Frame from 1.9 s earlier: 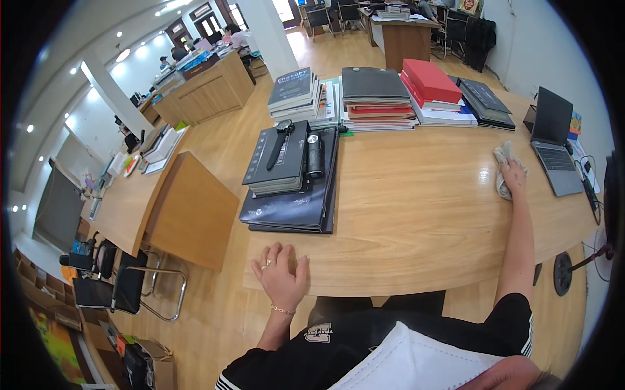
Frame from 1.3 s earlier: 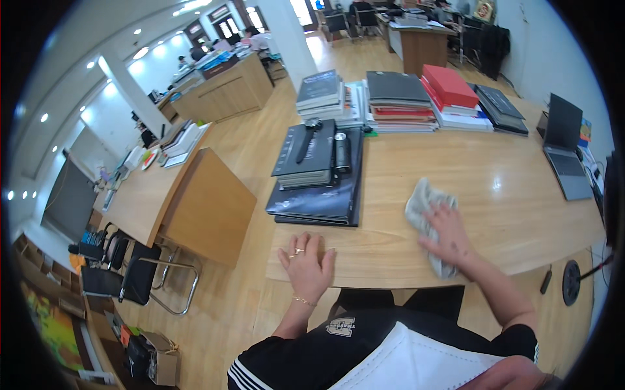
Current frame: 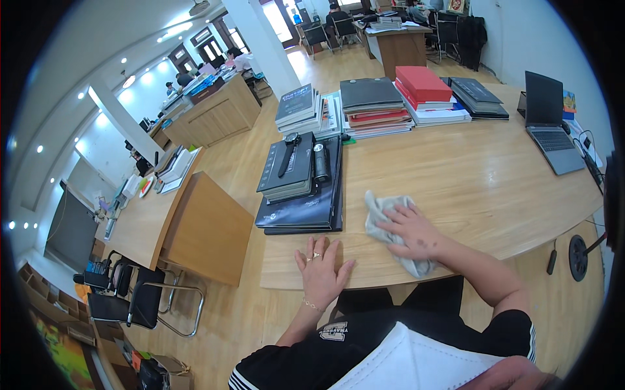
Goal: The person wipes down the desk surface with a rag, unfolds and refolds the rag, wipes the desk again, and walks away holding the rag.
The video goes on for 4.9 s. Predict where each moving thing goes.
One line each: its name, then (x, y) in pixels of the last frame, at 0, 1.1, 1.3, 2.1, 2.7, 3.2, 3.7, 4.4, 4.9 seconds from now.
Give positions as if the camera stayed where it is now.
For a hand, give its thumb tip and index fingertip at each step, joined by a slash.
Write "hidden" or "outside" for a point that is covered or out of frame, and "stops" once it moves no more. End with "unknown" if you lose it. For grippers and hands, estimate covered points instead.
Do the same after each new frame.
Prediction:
gray cleaning rag: (397, 232) (441, 185) (397, 217) (527, 181) (436, 150) (366, 189) (462, 179) (507, 211) (387, 256)
left hand: (351, 262)/(336, 243) (368, 265)/(353, 243) (366, 265)/(352, 244) (369, 271)/(355, 247) (369, 268)/(351, 244) (366, 265)/(347, 241) stops
right hand: (392, 249)/(381, 223) (432, 186)/(432, 165) (392, 227)/(386, 200) (525, 179)/(527, 164) (422, 146)/(431, 130) (354, 196)/(353, 171) (460, 180)/(454, 163) (501, 208)/(504, 192) (381, 270)/(380, 241)

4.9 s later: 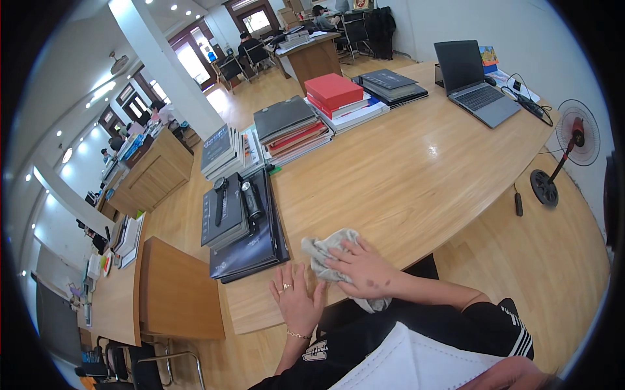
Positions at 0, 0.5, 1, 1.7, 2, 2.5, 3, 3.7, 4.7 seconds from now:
gray cleaning rag: (344, 267) (427, 214) (489, 162) (359, 239) (328, 270) (469, 178) (457, 155) (346, 251) (411, 141)
left hand: (323, 283)/(301, 266) (321, 287)/(301, 268) (327, 289)/(306, 270) (322, 282)/(304, 266) (312, 284)/(300, 267) (327, 284)/(314, 267) (331, 284)/(317, 265) (326, 284)/(310, 266) (337, 286)/(318, 267)
right hand: (343, 282)/(332, 256) (429, 222)/(420, 200) (485, 160)/(485, 146) (350, 252)/(342, 227) (324, 287)/(311, 264) (469, 175)/(461, 161) (452, 148)/(453, 139) (353, 260)/(331, 251) (397, 133)/(401, 123)

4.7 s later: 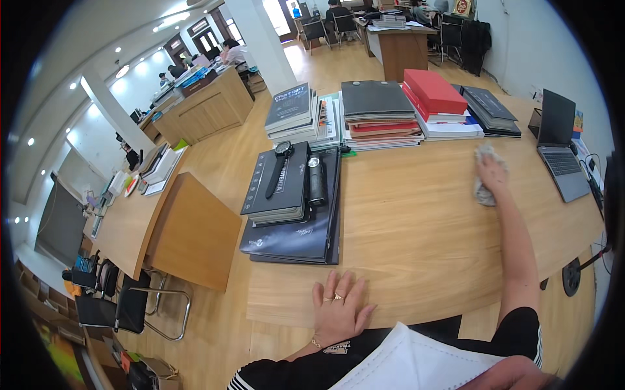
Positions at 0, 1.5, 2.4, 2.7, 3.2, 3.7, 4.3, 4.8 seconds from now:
gray cleaning rag: (486, 175) (540, 219) (438, 264) (408, 275) stops
left hand: (371, 306)/(361, 280) (338, 299)/(335, 287) (369, 299)/(377, 285) (370, 300)/(377, 286) (394, 315)/(389, 292) (404, 332)/(401, 316) unknown
right hand: (478, 163)/(483, 153) (543, 212)/(545, 202) (433, 269)/(435, 244) (387, 286)/(388, 259) (385, 290)/(382, 276) (380, 290)/(381, 287) (383, 291)/(382, 288) (386, 293)/(389, 283)

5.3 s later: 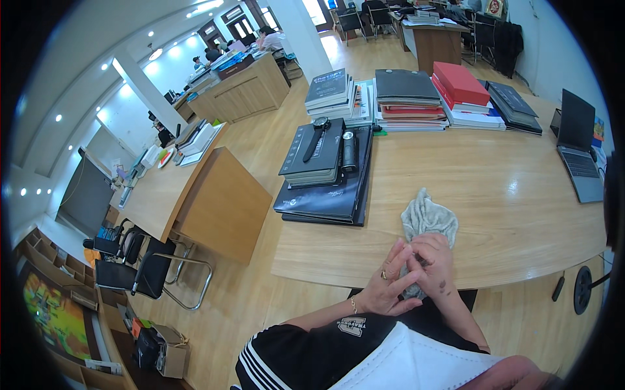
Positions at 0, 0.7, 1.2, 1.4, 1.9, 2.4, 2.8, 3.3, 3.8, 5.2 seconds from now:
gray cleaning rag: (427, 238) (427, 238) (427, 244) (426, 244) (429, 245) (430, 243) (430, 241) (435, 229) (444, 179) (465, 200)
left hand: (420, 302)/(420, 271) (420, 287)/(420, 255) (412, 266)/(415, 242) (416, 249)/(417, 225) (424, 242)/(428, 225) (416, 206)/(414, 190) (414, 206)/(411, 198) (414, 202)/(410, 200) (401, 134)/(398, 134) (434, 173)/(435, 171)
right hand: (407, 257)/(410, 249) (418, 257)/(422, 237) (448, 251)/(451, 234) (453, 245)/(452, 231) (461, 229)/(460, 224) (458, 207)/(460, 198) (454, 215)/(459, 213) (463, 185)/(466, 189) (509, 143)/(509, 147) (497, 137)/(495, 129)

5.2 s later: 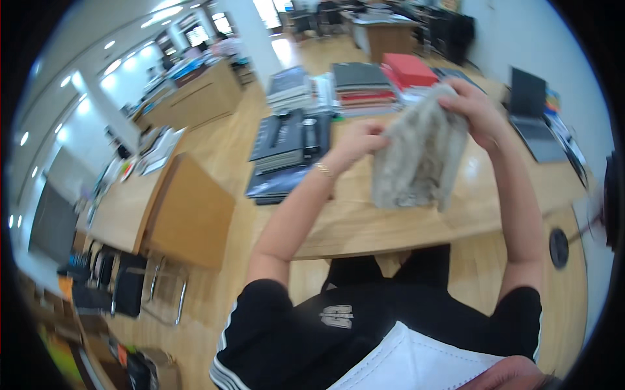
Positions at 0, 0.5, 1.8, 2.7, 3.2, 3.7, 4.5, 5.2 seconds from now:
gray cleaning rag: (420, 156) (431, 137) (423, 183) (418, 165) (426, 162) (420, 188) (392, 185) (391, 190)
left hand: (389, 142)/(390, 141) (370, 100)/(367, 103) (370, 202)/(370, 200) (363, 187)/(362, 181) (350, 137)/(347, 134) (346, 168)/(343, 161) (339, 176)/(338, 174) (346, 186)/(344, 182)
right hand: (439, 98)/(438, 94) (473, 87)/(476, 85) (477, 209)/(477, 204) (472, 193)/(472, 187) (497, 146)/(496, 147) (478, 180)/(483, 180) (393, 175)/(397, 169) (382, 199)/(375, 174)

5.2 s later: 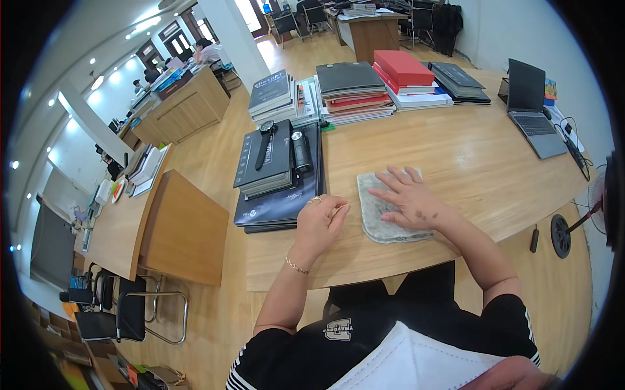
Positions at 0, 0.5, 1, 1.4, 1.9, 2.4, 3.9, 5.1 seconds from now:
gray cleaning rag: (394, 206) (396, 209) (397, 210) (396, 212) (391, 212) (392, 220) (447, 203) (396, 185)
left hand: (345, 208)/(342, 203) (372, 219)/(365, 211) (382, 223)/(361, 219) (372, 210)/(369, 197) (359, 197)/(357, 180) (348, 204)/(347, 192) (340, 259)/(333, 245) (321, 256)/(315, 248)
right hand: (385, 217)/(375, 190) (379, 221)/(378, 191) (415, 197)/(414, 177) (422, 200)/(420, 181) (406, 204)/(404, 177) (372, 243)/(364, 209) (432, 222)/(428, 191) (383, 216)/(371, 185)

